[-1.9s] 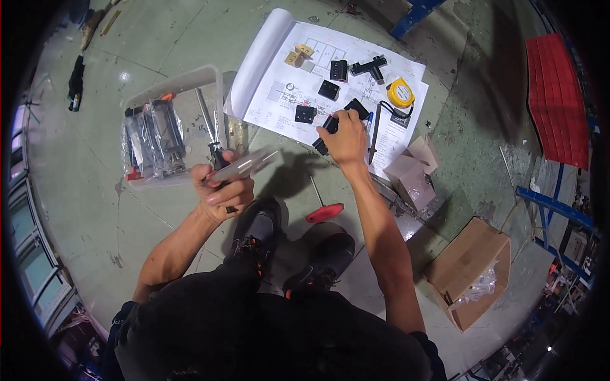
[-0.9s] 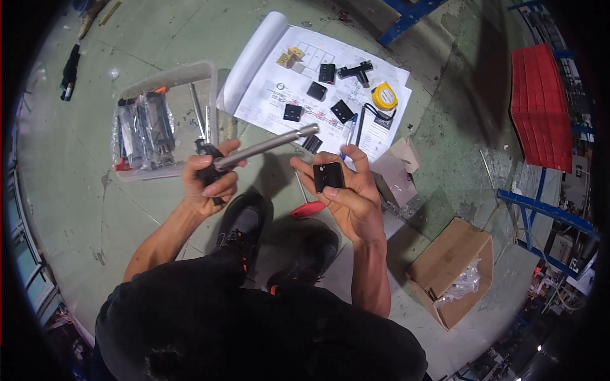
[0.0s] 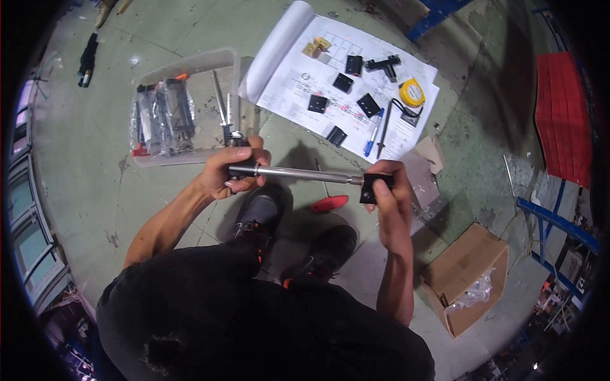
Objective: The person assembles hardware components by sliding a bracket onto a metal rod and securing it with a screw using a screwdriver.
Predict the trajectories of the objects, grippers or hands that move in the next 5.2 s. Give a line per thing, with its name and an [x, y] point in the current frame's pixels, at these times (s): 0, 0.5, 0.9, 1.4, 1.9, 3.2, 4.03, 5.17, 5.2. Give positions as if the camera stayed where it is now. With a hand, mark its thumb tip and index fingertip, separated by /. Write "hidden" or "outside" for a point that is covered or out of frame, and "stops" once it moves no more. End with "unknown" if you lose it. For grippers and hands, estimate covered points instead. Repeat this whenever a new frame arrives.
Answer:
metal rod with black latch handle: [291, 173] [295, 196] [295, 212] [292, 222] [288, 233] [311, 228] [359, 249] [274, 138] [276, 139]
black hinge bracket: [376, 188] [380, 202] [371, 219] [369, 231] [357, 247] [407, 250] [359, 250] [264, 147] [265, 148]
black hinge bracket: [368, 105] [368, 105] [368, 105] [368, 105] [368, 105] [368, 105] [368, 105] [388, 104] [387, 109]
left hand: [247, 147]/[253, 163] [256, 175]/[253, 186] [259, 195]/[253, 203] [256, 199]/[250, 210] [255, 212]/[248, 216] [292, 203]/[282, 218] [335, 190]/[341, 219] [240, 136]/[249, 150] [242, 137]/[250, 150]
right hand: [374, 183]/[372, 173] [375, 188]/[374, 187] [361, 209]/[364, 208] [360, 220]/[364, 220] [351, 232]/[353, 233] [381, 275]/[369, 255] [343, 254]/[340, 186] [377, 106]/[379, 98] [381, 109]/[380, 101]

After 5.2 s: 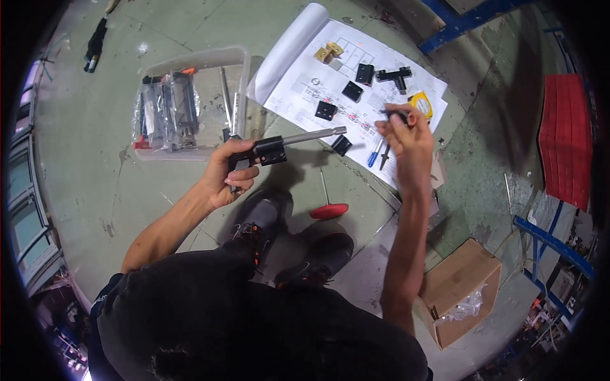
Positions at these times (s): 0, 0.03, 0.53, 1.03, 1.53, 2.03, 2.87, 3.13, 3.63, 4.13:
metal rod with black latch handle: [281, 143] [283, 144] [295, 155] [294, 157] [297, 176] [292, 194] [291, 262] [298, 272] [295, 266] [292, 257]
black hinge bracket: [271, 150] [271, 152] [275, 162] [271, 164] [274, 180] [267, 193] [275, 257] [289, 269] [282, 262] [282, 257]
black hinge bracket: [398, 117] [398, 122] [382, 174] [387, 172] [383, 173] [370, 200] [353, 287] [336, 285] [327, 277] [314, 268]
left hand: [247, 138]/[254, 153] [249, 139]/[256, 153] [250, 149]/[268, 151] [247, 153]/[266, 155] [251, 167]/[270, 170] [246, 195]/[256, 183] [257, 252]/[265, 242] [274, 265]/[282, 255] [274, 249]/[277, 249] [272, 244]/[278, 244]
right hand: [388, 119]/[390, 110] [391, 123]/[391, 113] [394, 181]/[387, 163] [389, 172]/[388, 141] [402, 160]/[403, 162] [369, 190]/[354, 185] [342, 279]/[317, 273] [340, 253]/[311, 247] [317, 277]/[334, 280] [303, 254]/[319, 261]

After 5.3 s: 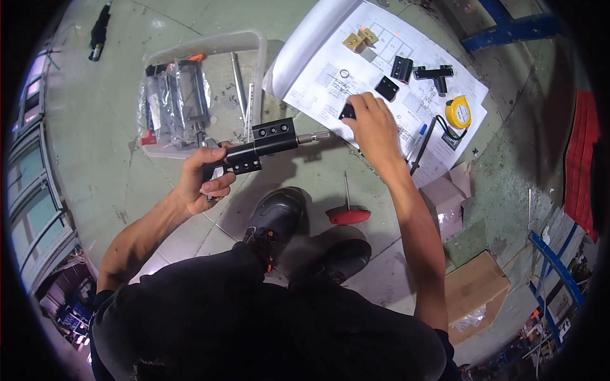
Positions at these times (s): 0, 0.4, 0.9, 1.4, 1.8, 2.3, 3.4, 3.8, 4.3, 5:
metal rod with black latch handle: [262, 148] [271, 157] [280, 173] [304, 178] [284, 232] [264, 227] [270, 232] stops
black hinge bracket: [243, 158] [250, 167] [257, 182] [289, 187] [271, 259] [258, 242] [265, 246] stops
black hinge bracket: [274, 137] [286, 147] [291, 166] [325, 161] [290, 208] [264, 215] [271, 221] stops
black hinge bracket: [348, 112] [364, 157] [362, 177] [365, 160] [321, 178] [280, 189] [293, 194] stops
red T-handle screwdriver: [349, 216] [349, 216] [349, 216] [349, 216] [349, 216] [349, 216] [348, 247] [345, 248] [347, 246] [351, 244]
left hand: [219, 150]/[228, 153] [227, 156]/[239, 158] [232, 174]/[244, 172] [255, 196]/[276, 180] [230, 155]/[296, 171] [268, 190]/[286, 171] [287, 208]/[295, 184] stops
right hand: [349, 118]/[354, 104] [359, 165]/[360, 144] [354, 188]/[357, 165] [339, 176]/[381, 143] [306, 193]/[326, 155] [313, 233]/[339, 218] [357, 247]/[350, 238] [353, 248]/[348, 238] unknown

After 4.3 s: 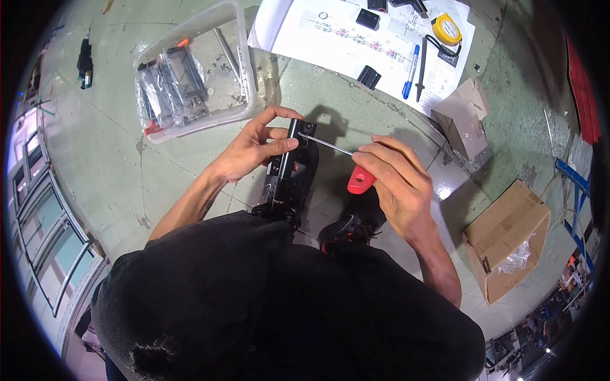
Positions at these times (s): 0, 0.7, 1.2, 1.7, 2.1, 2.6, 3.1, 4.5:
red T-handle screwdriver: [369, 171] [372, 167] [371, 148] [370, 150] [371, 166] [362, 161] [372, 165] [367, 192]

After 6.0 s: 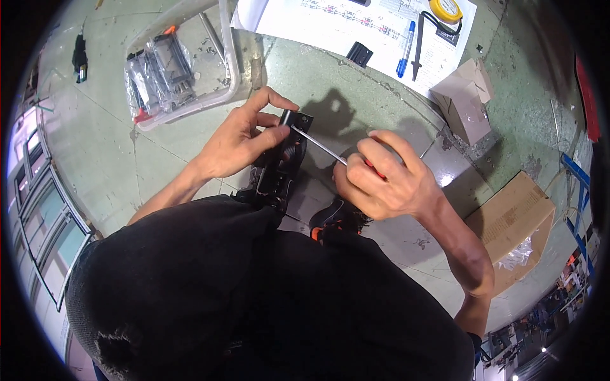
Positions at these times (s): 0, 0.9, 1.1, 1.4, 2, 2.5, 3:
metal rod with black latch handle: [273, 164] [273, 166] [274, 166] [272, 160] [274, 164] [266, 149] [306, 74]
black hinge bracket: [271, 180] [271, 182] [273, 182] [271, 178] [271, 179] [266, 163] [313, 78]
black hinge bracket: [271, 156] [272, 159] [272, 160] [272, 153] [274, 157] [264, 135] [297, 45]
black hinge bracket: [295, 125] [295, 126] [296, 127] [294, 121] [296, 126] [281, 104] [313, 8]
red T-handle screwdriver: [370, 170] [371, 178] [370, 179] [354, 181] [361, 188] [403, 124] [400, 123]
left hand: [285, 125]/[291, 112] [289, 140]/[296, 114] [288, 141]/[292, 115] [287, 134]/[292, 108] [291, 143]/[295, 113] [277, 110]/[277, 90] [312, 11]/outside
right hand: [352, 172]/[355, 172] [347, 161]/[363, 153] [368, 146]/[369, 139] [336, 178]/[356, 133] [325, 186]/[358, 181] [399, 142]/[414, 114] [294, 118]/[306, 101]

